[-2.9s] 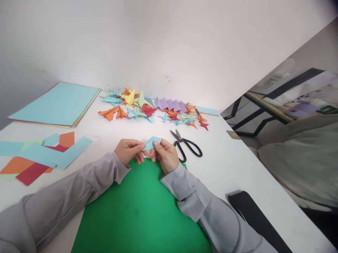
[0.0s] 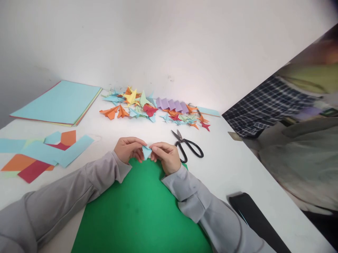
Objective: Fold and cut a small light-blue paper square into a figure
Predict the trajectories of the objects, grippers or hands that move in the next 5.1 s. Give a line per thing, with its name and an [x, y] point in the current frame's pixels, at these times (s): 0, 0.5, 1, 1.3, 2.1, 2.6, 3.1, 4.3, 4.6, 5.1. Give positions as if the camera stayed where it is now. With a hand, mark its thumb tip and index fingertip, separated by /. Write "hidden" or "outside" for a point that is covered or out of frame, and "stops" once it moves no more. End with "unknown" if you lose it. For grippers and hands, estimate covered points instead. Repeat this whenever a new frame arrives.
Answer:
small light-blue origami paper: [147, 152] [147, 153] [148, 148] [147, 144] [150, 145] [148, 149] [147, 151] [148, 153] [149, 151] [151, 148]
left hand: [146, 145]/[146, 146] [153, 152]/[147, 147] [152, 153]/[147, 139] [150, 149]/[140, 142] [149, 144]/[149, 144] [149, 147]/[147, 143] [147, 146]/[146, 143] [146, 147]/[147, 145] [146, 148]/[148, 143] [147, 147]/[148, 140]
right hand: [152, 147]/[150, 148] [150, 148]/[152, 142] [152, 145]/[152, 141] [156, 141]/[152, 140] [151, 146]/[153, 143] [151, 146]/[151, 143] [149, 148]/[147, 143] [152, 149]/[150, 147] [154, 148]/[152, 146] [155, 144]/[153, 140]

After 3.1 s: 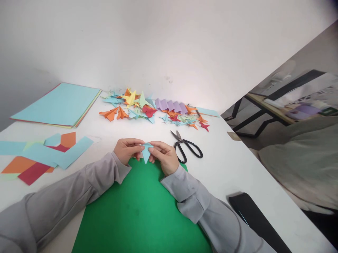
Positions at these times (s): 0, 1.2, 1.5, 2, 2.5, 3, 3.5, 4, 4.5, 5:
small light-blue origami paper: [146, 152] [147, 154] [149, 152] [150, 149] [150, 148] [150, 148] [149, 150] [153, 148] [153, 151] [149, 153]
left hand: [146, 147]/[145, 144] [146, 148]/[146, 146] [146, 148]/[148, 144] [147, 148]/[148, 141] [148, 146]/[149, 140] [147, 143]/[148, 145] [151, 149]/[149, 146] [154, 162]/[152, 144] [149, 150]/[150, 148] [150, 150]/[148, 141]
right hand: [149, 148]/[147, 144] [151, 150]/[150, 148] [153, 149]/[151, 147] [155, 145]/[153, 141] [154, 144]/[152, 143] [155, 141]/[153, 149] [156, 141]/[154, 147] [155, 141]/[155, 148] [154, 144]/[151, 149] [150, 148]/[155, 140]

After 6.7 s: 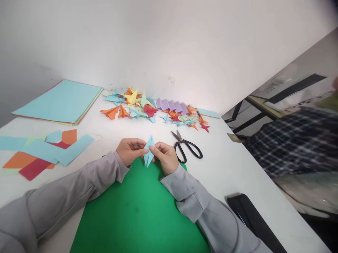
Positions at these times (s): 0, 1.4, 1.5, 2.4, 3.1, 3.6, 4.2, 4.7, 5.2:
left hand: [152, 152]/[147, 146] [151, 148]/[145, 135] [150, 148]/[142, 136] [148, 144]/[143, 137] [152, 150]/[144, 144] [152, 155]/[145, 149] [151, 152]/[143, 147] [151, 152]/[143, 147] [149, 155]/[147, 144]
right hand: [149, 147]/[152, 153] [152, 144]/[152, 152] [151, 146]/[151, 146] [153, 150]/[147, 150] [151, 147]/[153, 152] [150, 146]/[154, 149] [149, 147]/[153, 153] stops

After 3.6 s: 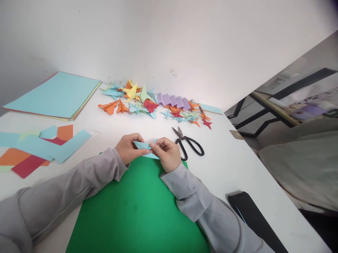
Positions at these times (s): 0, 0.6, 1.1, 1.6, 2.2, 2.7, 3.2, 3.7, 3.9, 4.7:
small light-blue origami paper: [146, 148] [145, 147] [145, 147] [146, 146] [145, 147] [146, 149] [147, 144] [149, 145] [151, 143] [154, 146]
left hand: [152, 152]/[144, 146] [150, 148]/[142, 144] [150, 149]/[142, 144] [148, 152]/[147, 140] [151, 149]/[146, 142] [150, 151]/[147, 142] [150, 145]/[143, 133] [147, 139]/[147, 137] [150, 150]/[148, 133] [150, 149]/[153, 144]
right hand: [149, 143]/[154, 146] [148, 144]/[152, 150] [148, 144]/[153, 151] [149, 143]/[154, 150] [148, 146]/[154, 152] [147, 148]/[150, 153] [151, 143]/[155, 151] [148, 146]/[150, 146] [152, 142]/[155, 145] [153, 142]/[156, 146]

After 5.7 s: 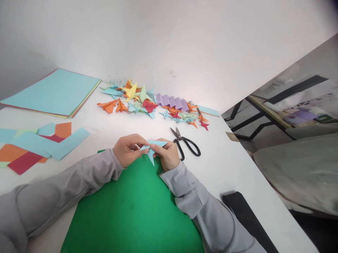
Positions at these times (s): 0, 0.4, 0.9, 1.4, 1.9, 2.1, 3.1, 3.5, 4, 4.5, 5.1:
left hand: [150, 151]/[151, 147] [151, 143]/[146, 146] [151, 144]/[141, 142] [150, 143]/[142, 143] [150, 143]/[143, 143] [150, 146]/[142, 143] [151, 147]/[144, 139] [149, 149]/[148, 139] [148, 148]/[149, 138] [150, 148]/[148, 139] [149, 146]/[145, 140]
right hand: [149, 144]/[150, 146] [148, 146]/[150, 148] [150, 143]/[149, 149] [144, 149]/[150, 154] [145, 149]/[146, 152] [145, 149]/[146, 151] [146, 149]/[148, 154] [144, 150]/[147, 153] [149, 149]/[149, 155] [152, 142]/[148, 153] [154, 140]/[150, 147]

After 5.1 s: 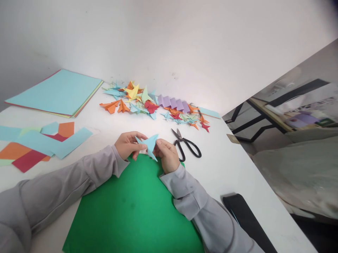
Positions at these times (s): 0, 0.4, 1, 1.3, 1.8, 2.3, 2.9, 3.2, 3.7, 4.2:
small light-blue origami paper: [149, 145] [148, 140] [149, 142] [150, 140] [149, 139] [148, 137] [143, 136] [143, 137] [144, 143] [144, 143]
left hand: [150, 147]/[146, 140] [150, 144]/[144, 139] [153, 152]/[146, 146] [153, 148]/[144, 143] [150, 143]/[145, 134] [149, 145]/[151, 142] [149, 141]/[143, 139] [147, 139]/[142, 138] [148, 142]/[143, 140] [148, 143]/[143, 140]
right hand: [155, 140]/[151, 147] [146, 148]/[148, 146] [148, 147]/[152, 154] [150, 144]/[154, 153] [165, 137]/[152, 145] [158, 139]/[152, 143] [146, 148]/[148, 147] [142, 153]/[142, 154] [150, 145]/[152, 144] [147, 147]/[150, 146]

